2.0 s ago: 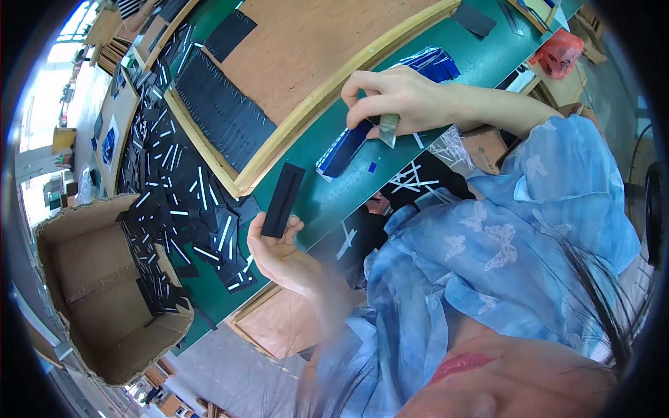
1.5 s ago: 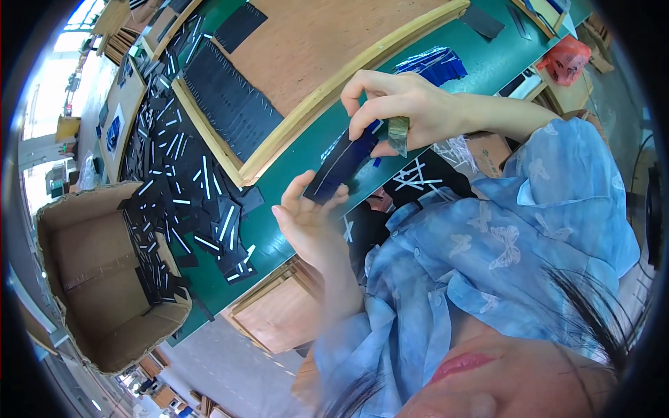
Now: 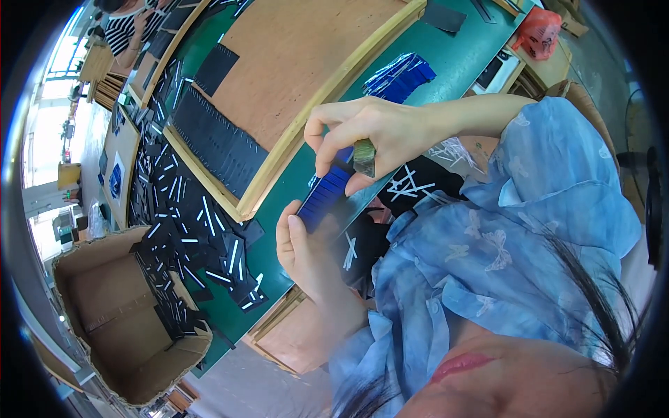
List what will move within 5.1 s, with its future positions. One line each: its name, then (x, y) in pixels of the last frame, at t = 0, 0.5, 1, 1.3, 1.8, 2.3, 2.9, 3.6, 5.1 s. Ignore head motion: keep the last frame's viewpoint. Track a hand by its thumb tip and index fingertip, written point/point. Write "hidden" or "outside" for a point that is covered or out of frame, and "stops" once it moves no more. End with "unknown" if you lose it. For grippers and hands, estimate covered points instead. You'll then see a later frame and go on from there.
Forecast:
small green-wrapped hand tool: (364, 157) (343, 137) (343, 133) (338, 148) (229, 67) (223, 70) (271, 134) hidden (374, 153)
black rectangular card: (325, 192) (331, 192) (326, 195) (307, 186) (217, 83) (211, 91) hidden hidden hidden
shiny blue strip: (328, 194) (333, 194) (328, 198) (309, 187) hidden hidden hidden hidden hidden
black rectangular card: hidden hidden hidden hidden hidden hidden (215, 274) (305, 229) (323, 195)
left hand: (287, 218)/(295, 201) (295, 223)/(298, 205) (291, 218)/(278, 211) (274, 210)/(286, 192) (274, 209)/(273, 190) (282, 236)/(270, 226) (224, 286)/(222, 288) (283, 235)/(291, 213) (268, 244)/(298, 204)
right hand: (357, 189)/(334, 174) (340, 184)/(311, 145) (336, 173)/(343, 161) (327, 196)/(295, 184) (235, 76)/(227, 68) (226, 81)/(218, 73) (271, 158)/(261, 156) (316, 218)/(310, 209) (362, 169)/(335, 162)

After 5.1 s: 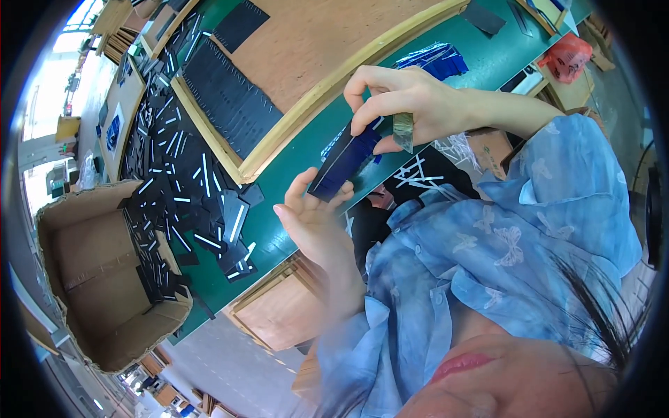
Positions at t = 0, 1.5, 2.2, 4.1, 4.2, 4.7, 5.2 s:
small green-wrapped hand tool: (402, 131) (392, 135) (396, 134) (255, 26) (254, 28) (271, 52) (277, 141)
black rectangular card: (340, 164) (342, 165) (346, 164) (237, 38) (238, 39) hidden hidden
black rectangular card: (234, 222) (234, 222) (234, 222) hidden hidden (239, 211) (289, 185)
right hand: (385, 145)/(362, 131) (375, 166)/(357, 147) (377, 166)/(359, 145) (258, 38)/(250, 29) (260, 40)/(249, 29) (276, 67)/(260, 61) (282, 172)/(268, 150)

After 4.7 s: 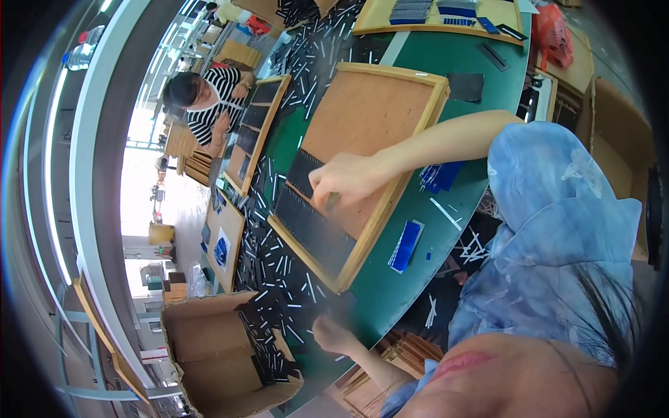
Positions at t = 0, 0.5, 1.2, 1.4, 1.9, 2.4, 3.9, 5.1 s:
small green-wrapped hand tool: (332, 201) (350, 267) (374, 222) (390, 226) (428, 236) (445, 234) (430, 237) (423, 243)
black rectangular card: (341, 310) (367, 290) (379, 295) (378, 294) (376, 283) (373, 288) (394, 269) (395, 272)
left hand: (324, 317)/(322, 320) (348, 283)/(344, 280) (365, 294)/(370, 281) (361, 293)/(366, 281) (357, 298)/(365, 287) (353, 306)/(361, 294) (375, 289)/(389, 271) (374, 290)/(383, 277)
right hand: (339, 211)/(327, 209) (355, 285)/(346, 272) (389, 281)/(380, 273) (402, 285)/(399, 275) (448, 284)/(441, 280) (446, 244)/(439, 247) (426, 256)/(406, 248) (420, 266)/(400, 258)

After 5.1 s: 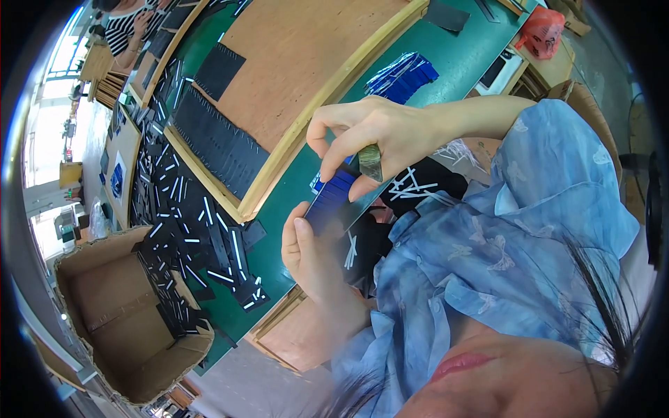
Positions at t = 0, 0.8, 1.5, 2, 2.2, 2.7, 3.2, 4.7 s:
small green-wrapped hand tool: (370, 162) (353, 142) (360, 122) (247, 74) (236, 71) (235, 70) (232, 69) (307, 119)
black rectangular card: (330, 196) (336, 194) (327, 183) (227, 93) (227, 90) (225, 90) (223, 87) hidden
shiny blue strip: (332, 199) (339, 196) (329, 185) hidden hidden hidden hidden hidden
black rectangular card: (236, 251) (236, 251) (236, 251) (236, 251) (236, 251) (236, 251) (227, 257) (324, 213)
left hand: (293, 221)/(304, 204) (299, 220)/(308, 202) (295, 209)/(290, 210) (295, 211)/(283, 184) (296, 231)/(275, 221) (280, 246)/(265, 240) (241, 267)/(233, 272) (295, 220)/(301, 200)
right hand: (362, 193)/(337, 178) (348, 183)/(328, 155) (347, 165)/(345, 151) (256, 90)/(245, 74) (245, 79)/(237, 69) (244, 75)/(235, 68) (233, 75)/(227, 70) (320, 207)/(312, 196)

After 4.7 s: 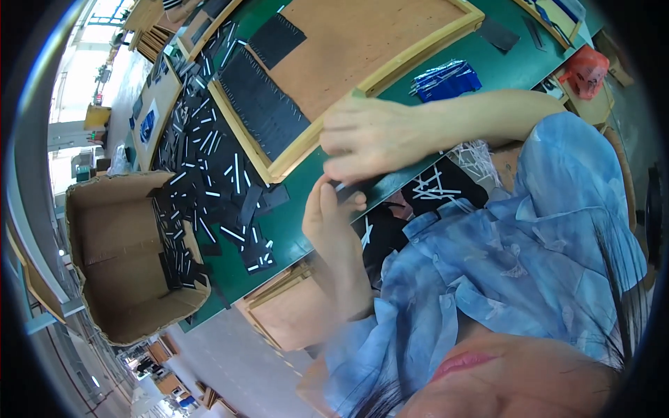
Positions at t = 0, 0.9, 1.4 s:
small green-wrapped hand tool: (358, 95) (403, 172) (408, 127)
black rectangular card: (353, 187) (363, 194) (363, 206)
left hand: (324, 188)/(332, 172) (380, 211)/(371, 201) (331, 226)/(331, 210)
right hand: (351, 179)/(347, 166) (387, 187)/(384, 176) (401, 142)/(388, 129)

